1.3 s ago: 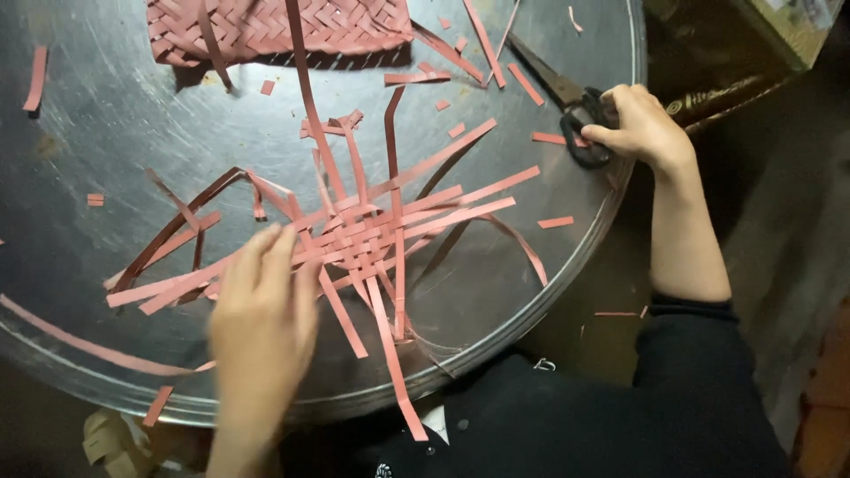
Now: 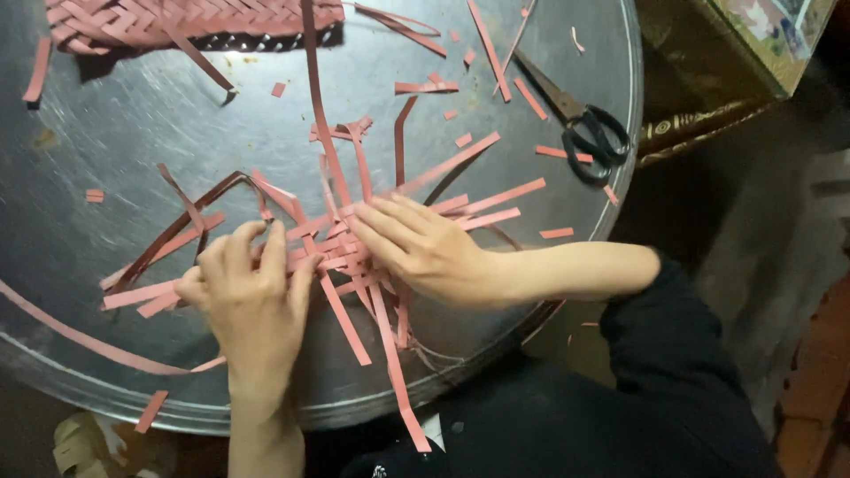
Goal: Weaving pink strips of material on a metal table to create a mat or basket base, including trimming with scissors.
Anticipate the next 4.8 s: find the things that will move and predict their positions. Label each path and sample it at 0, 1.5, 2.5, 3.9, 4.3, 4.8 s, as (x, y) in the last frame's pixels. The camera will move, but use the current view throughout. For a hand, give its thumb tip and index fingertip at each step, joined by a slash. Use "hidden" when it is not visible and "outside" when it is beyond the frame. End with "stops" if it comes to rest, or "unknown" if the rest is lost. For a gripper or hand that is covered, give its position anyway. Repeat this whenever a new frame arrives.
pink woven base with loose strip ends: (356, 247) (355, 248) (362, 252) (371, 257) (365, 262) (364, 262)
left hand: (314, 256)/(281, 227) (344, 268)/(288, 215) (325, 246)/(317, 218) (321, 243)/(313, 236) (335, 256)/(319, 255) (354, 278)/(318, 240)
right hand: (381, 247)/(355, 217) (377, 217)/(351, 212) (370, 230)/(364, 226) (346, 208)/(339, 144) (374, 233)/(345, 230) (353, 237)/(341, 234)

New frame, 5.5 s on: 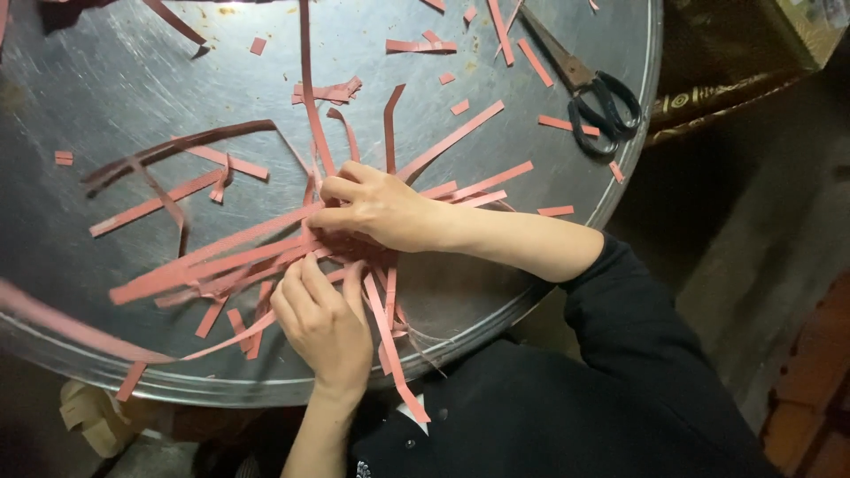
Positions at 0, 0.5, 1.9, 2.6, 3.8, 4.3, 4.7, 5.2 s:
left hand: (360, 262)/(312, 255) (358, 269)/(322, 255) (336, 267)/(314, 248) (345, 268)/(295, 243) (302, 233)/(274, 197) (302, 216)/(295, 212) (298, 227)/(297, 221) (291, 227)/(296, 220)
right hand: (327, 225)/(314, 223) (325, 231)/(308, 230) (325, 229)/(301, 230) (339, 228)/(293, 238) (333, 232)/(317, 240) (330, 227)/(320, 213) (322, 234)/(308, 215) (322, 223)/(308, 210)

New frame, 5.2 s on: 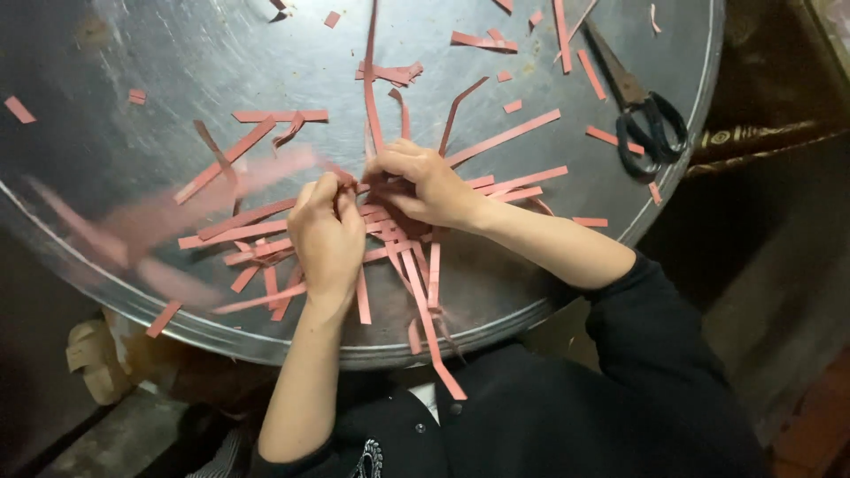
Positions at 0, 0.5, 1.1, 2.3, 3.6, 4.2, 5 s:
left hand: (343, 193)/(350, 187) (349, 192)/(352, 184) (356, 191)/(359, 182) (353, 184)/(349, 175) (346, 186)/(350, 175) (361, 196)/(364, 179) (392, 197)/(365, 185)
right hand: (374, 193)/(365, 178) (367, 197)/(378, 192) (373, 186)/(380, 190) (402, 148)/(386, 115) (387, 153)/(373, 118) (399, 178)/(367, 182) (416, 151)/(413, 150)

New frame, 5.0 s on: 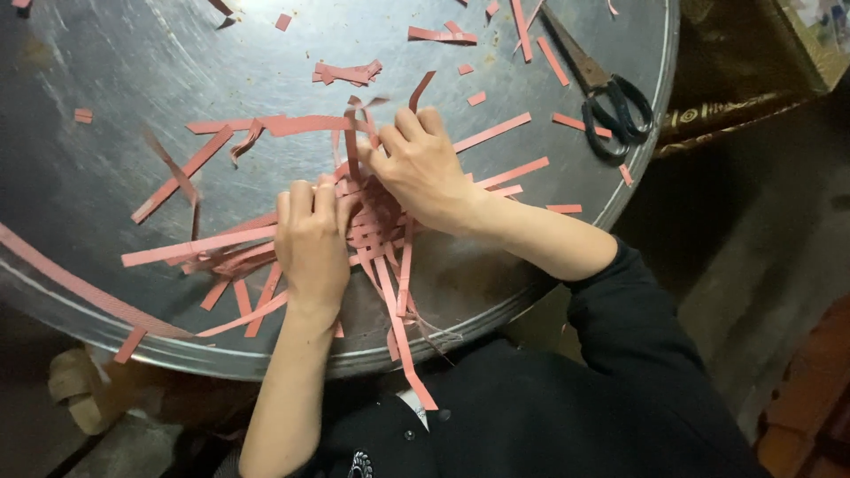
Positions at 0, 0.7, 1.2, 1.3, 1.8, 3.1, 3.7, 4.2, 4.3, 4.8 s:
pink woven base with loose strip ends: (369, 212) (372, 214) (383, 208) (387, 206) (408, 203) (413, 206) (405, 207) stops
left hand: (358, 197)/(328, 187) (363, 194)/(330, 183) (373, 188)/(355, 196) (374, 190)/(367, 176) (385, 174)/(379, 181) (414, 163)/(414, 159) (408, 160)/(409, 144) (387, 170)/(417, 140) (390, 169)/(416, 139) (401, 167)/(410, 137)
right hand: (377, 148)/(374, 148) (391, 151)/(384, 159) (395, 173)/(398, 177) (399, 169)/(400, 174) (425, 173)/(420, 175) (442, 134)/(441, 143) (438, 151)/(441, 171) (429, 167)/(436, 169) (427, 167)/(432, 165) (432, 223)/(432, 194)

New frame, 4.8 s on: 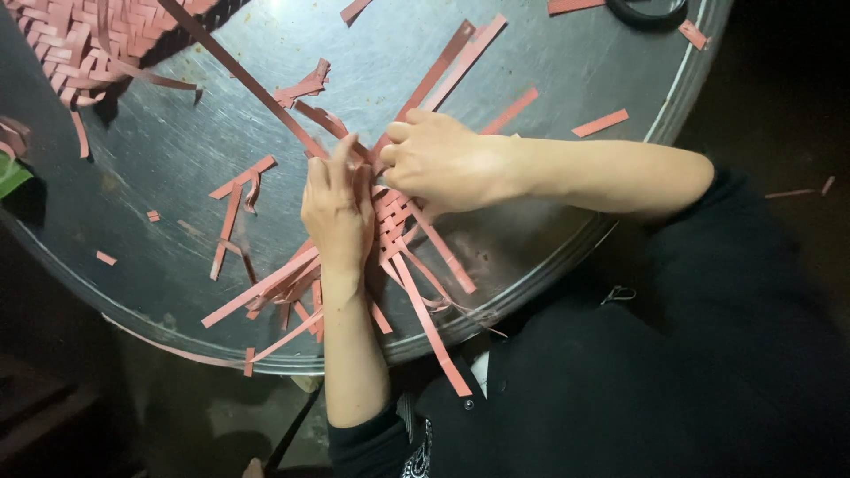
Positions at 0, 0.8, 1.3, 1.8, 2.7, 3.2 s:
pink woven base with loose strip ends: (382, 206) (381, 206) (380, 209) (379, 207) (379, 222) (385, 226)
left hand: (366, 167)/(355, 137) (356, 176)/(361, 151) (356, 177)/(365, 153) (345, 182)/(353, 164) (280, 234)/(265, 217) (327, 228)/(335, 205)
right hand: (424, 207)/(410, 180) (418, 204)/(384, 174) (431, 212)/(388, 167) (432, 211)/(393, 163) (440, 220)/(400, 173) (436, 238)/(415, 187)

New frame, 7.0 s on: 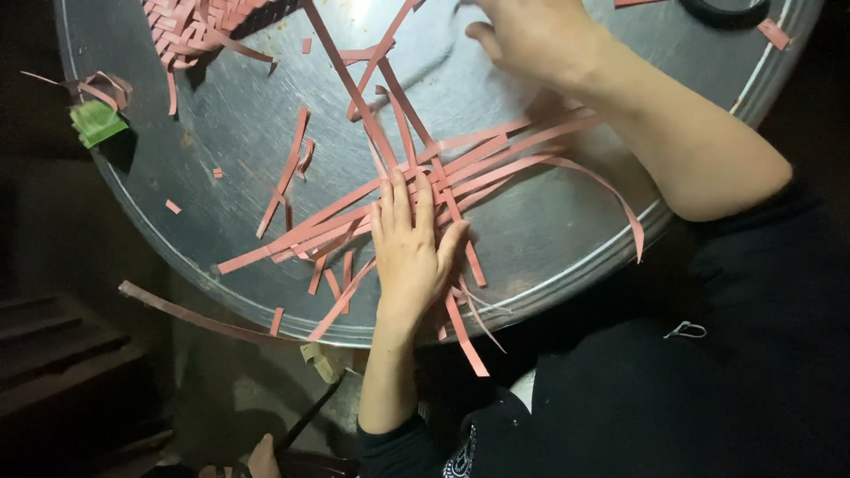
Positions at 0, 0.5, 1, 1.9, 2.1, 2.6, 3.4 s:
pink woven base with loose strip ends: (414, 199) (412, 196) (400, 200) (400, 193) (401, 192) (391, 194) (378, 181)
left hand: (465, 224)/(422, 174) (437, 220)/(405, 172) (417, 221)/(395, 184) (417, 216)/(395, 175) (412, 219)/(400, 176) (379, 228)/(400, 182) (401, 176)/(389, 145)

